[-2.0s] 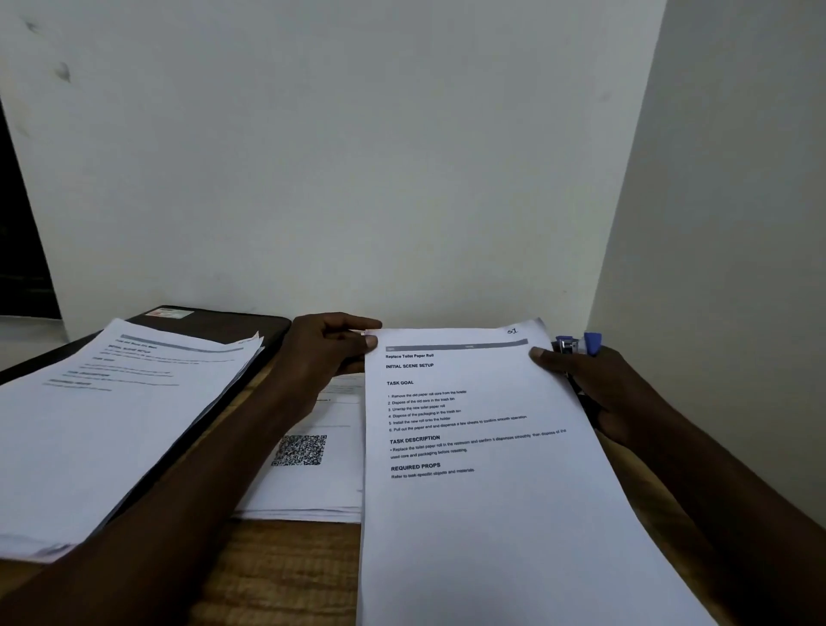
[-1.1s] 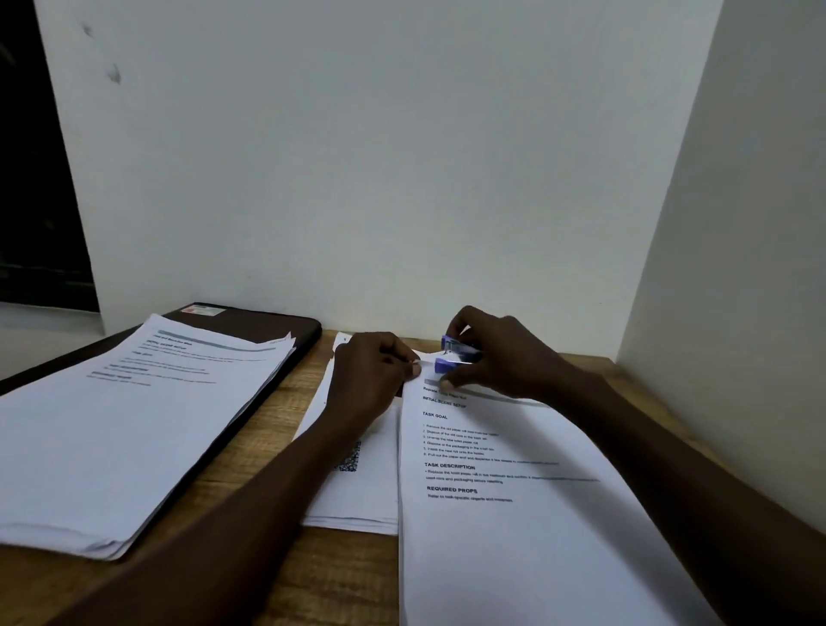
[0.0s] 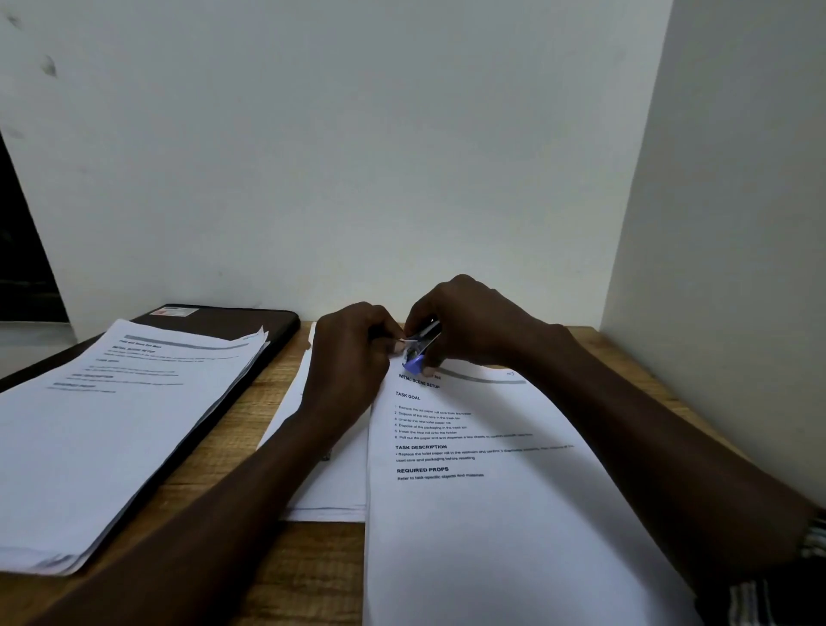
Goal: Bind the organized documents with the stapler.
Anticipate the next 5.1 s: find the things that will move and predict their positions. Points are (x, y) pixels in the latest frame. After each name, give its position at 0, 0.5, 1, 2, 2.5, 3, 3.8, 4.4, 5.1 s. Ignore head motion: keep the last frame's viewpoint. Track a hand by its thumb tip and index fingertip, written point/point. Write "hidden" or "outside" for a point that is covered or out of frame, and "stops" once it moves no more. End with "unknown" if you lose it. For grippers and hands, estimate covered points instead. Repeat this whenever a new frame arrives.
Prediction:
blue and silver stapler: (421, 348) (419, 353) (419, 353) (418, 342) (467, 327) (513, 290) (462, 311) (387, 322) (396, 324)
stack of text-only printed pages: (497, 475) (493, 475) (488, 473) (478, 472) (480, 476) (445, 458) (464, 471) (433, 468) (445, 423)
left hand: (387, 345)/(401, 343) (406, 339)/(402, 336) (418, 370)/(405, 358) (413, 356)/(401, 342) (402, 350)/(403, 347) (361, 342)/(360, 337) (374, 368)/(376, 369) (373, 376)/(374, 372) (338, 315)/(342, 314)
right hand: (416, 369)/(406, 337) (414, 367)/(408, 338) (415, 356)/(407, 336) (417, 347)/(404, 332) (481, 340)/(453, 299) (505, 309)/(510, 272) (463, 320)/(461, 291) (387, 326)/(387, 307) (521, 383)/(508, 379)

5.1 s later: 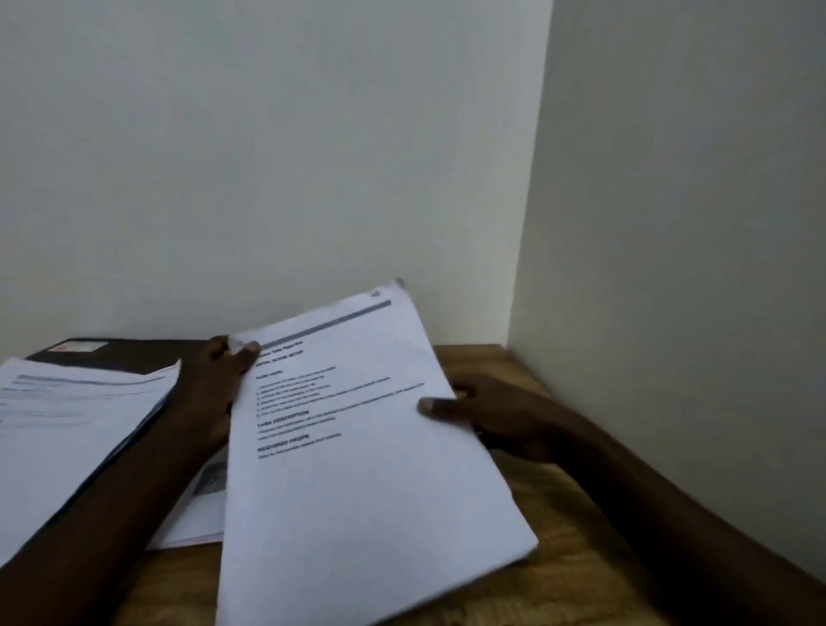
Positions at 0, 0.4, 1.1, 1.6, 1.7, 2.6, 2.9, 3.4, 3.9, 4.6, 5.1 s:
stack of text-only printed pages: (355, 439) (478, 366) (500, 415) (501, 417) (500, 416) (518, 411) stops
stack of pages with photos and QR code: (206, 497) (206, 497) (206, 497) (206, 497) (206, 497) (293, 435) (287, 440) (288, 432) (297, 367) (303, 308) (306, 292)
left hand: (258, 345)/(263, 343) (422, 377)/(430, 367) (482, 376)/(455, 359) (469, 353)/(472, 362) (466, 359)/(475, 369) (251, 372)/(229, 386) (240, 373)/(239, 387) (248, 390)/(258, 389) (255, 318)/(259, 311) (270, 277)/(270, 259) (275, 279)/(271, 259)
right hand: (421, 399)/(414, 395) (533, 352)/(530, 358) (527, 389)/(535, 374) (513, 394)/(534, 378) (510, 397)/(532, 381) (372, 390)/(388, 389) (378, 415)/(388, 405) (375, 413)/(387, 403) (367, 335)/(356, 346) (382, 257)/(376, 251) (367, 273)/(377, 260)

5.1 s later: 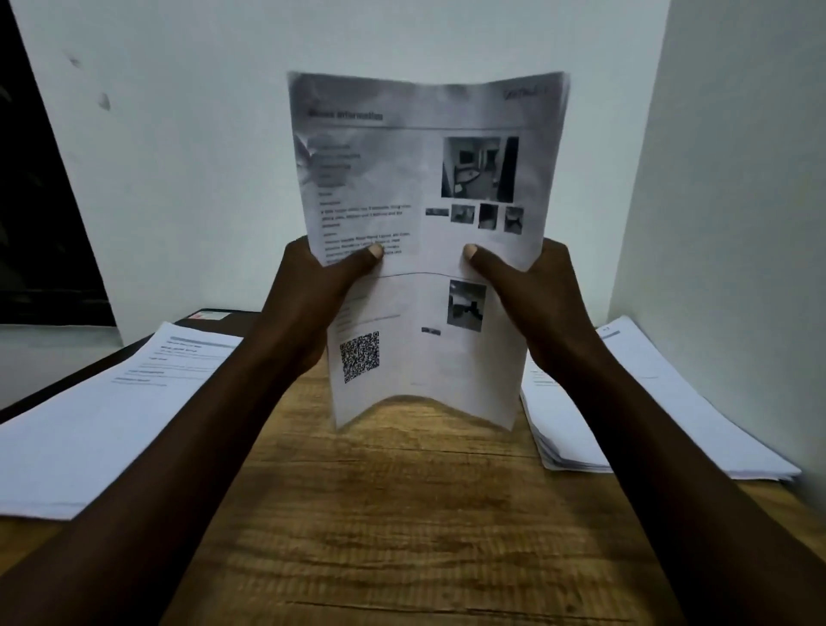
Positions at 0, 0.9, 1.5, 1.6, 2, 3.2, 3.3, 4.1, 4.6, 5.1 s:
stack of pages with photos and QR code: (423, 262) (416, 395) (414, 433) (413, 438) (417, 454) (420, 448) (420, 449) (409, 444) stops
left hand: (379, 253)/(376, 234) (334, 296)/(348, 304) (345, 314)/(351, 299) (345, 316)/(351, 302) (357, 333)/(362, 323) (349, 335)/(351, 338) (347, 336)/(347, 342) (335, 328)/(336, 335) stops
right hand: (469, 247)/(478, 233) (455, 379)/(443, 365) (476, 301)/(461, 309) (479, 294)/(469, 296) (486, 322)/(481, 319) (483, 324)/(490, 308) (483, 325)/(490, 310) (474, 289)/(473, 348) (458, 327)/(494, 303) (476, 330)/(489, 316)

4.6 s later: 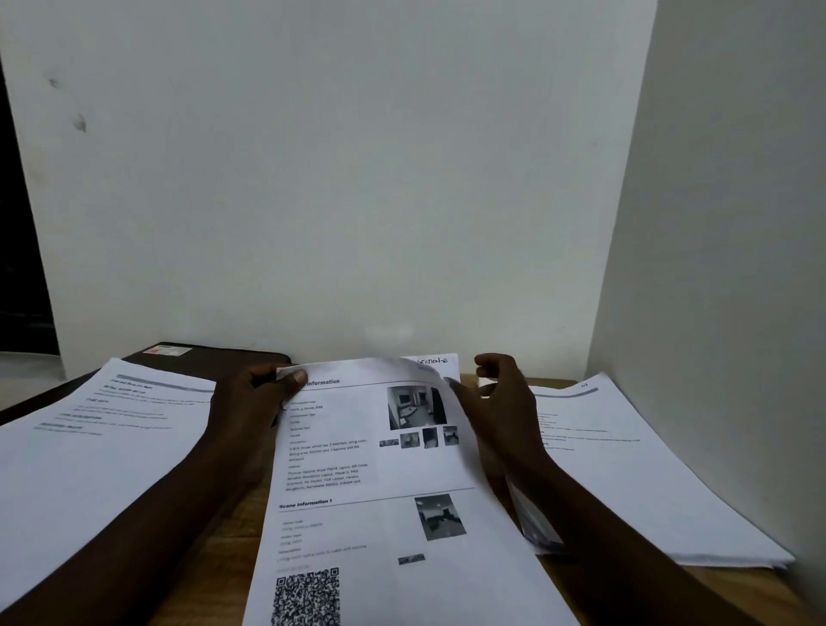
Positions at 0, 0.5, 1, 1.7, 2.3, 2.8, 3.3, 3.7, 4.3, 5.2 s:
right hand: (438, 379)/(475, 355) (456, 383)/(469, 368) (454, 374)/(461, 382) (436, 388)/(441, 384) (433, 378)/(447, 384) (440, 375)/(471, 359) (457, 378)/(462, 374) (424, 360)/(433, 393) (449, 376)/(474, 355) (446, 376)/(469, 360)

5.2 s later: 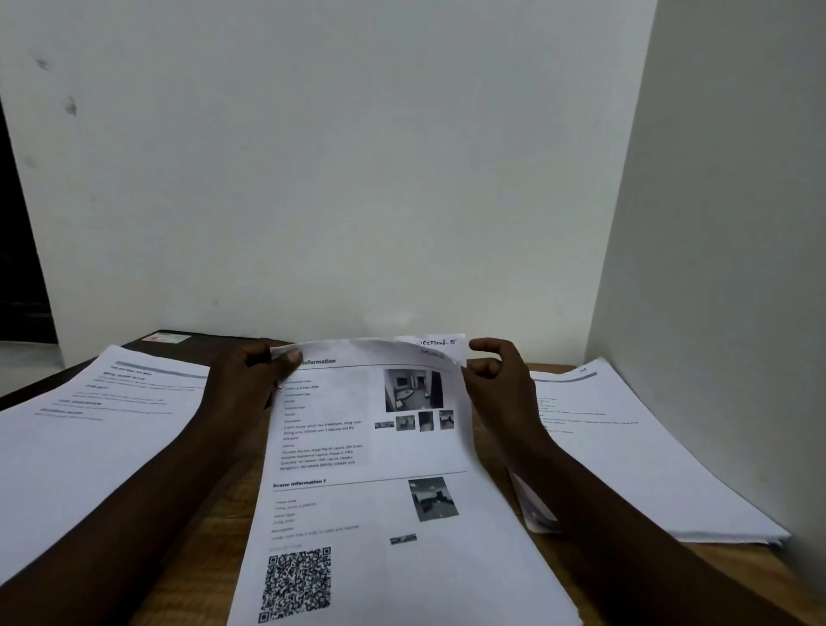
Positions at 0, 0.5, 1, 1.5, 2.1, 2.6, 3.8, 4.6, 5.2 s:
stack of pages with photos and QR code: (377, 490) (371, 489) (380, 482) (408, 359) (399, 307) (404, 307) (390, 458) (381, 506) (380, 504)
left hand: (301, 354)/(302, 357) (297, 356)/(298, 355) (295, 350)/(299, 350) (370, 337)/(371, 331) (370, 351)/(357, 321) (363, 368)/(373, 340) (328, 374)/(344, 376) (313, 389)/(310, 397) (314, 380)/(307, 386)
right hand: (445, 360)/(469, 344) (445, 367)/(446, 365) (428, 358)/(436, 356) (470, 292)/(464, 305) (440, 322)/(451, 302) (446, 336)/(443, 322) (466, 346)/(449, 364) (448, 384)/(449, 385) (383, 356)/(394, 333)

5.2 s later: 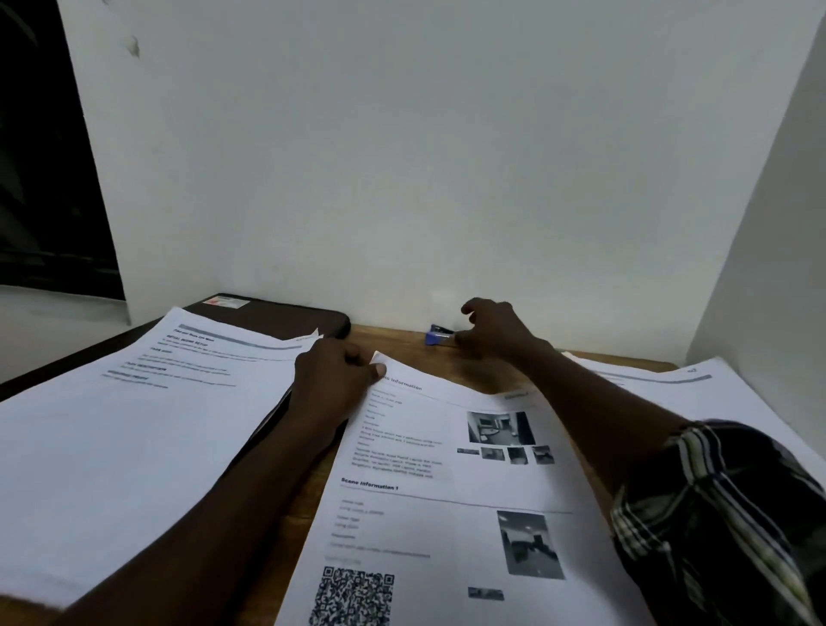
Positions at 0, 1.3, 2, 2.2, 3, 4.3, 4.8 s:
blue and silver stapler: (447, 337) (417, 355) (403, 366) (403, 363) (411, 353) (470, 363) hidden
stack of pages with photos and QR code: (454, 506) (442, 502) (438, 499) (438, 498) (437, 497) (434, 500) (453, 446)
left hand: (383, 360)/(375, 366) (395, 365)/(401, 354) (387, 354)/(383, 358) (387, 355)/(385, 357) (416, 378)/(415, 366) (395, 351)/(395, 358) (356, 315)/(364, 320)
right hand: (453, 337)/(463, 311) (413, 366)/(401, 339) (405, 369)/(396, 343) (406, 364)/(397, 340) (411, 352)/(400, 335) (464, 369)/(466, 355) (509, 380)/(514, 392)

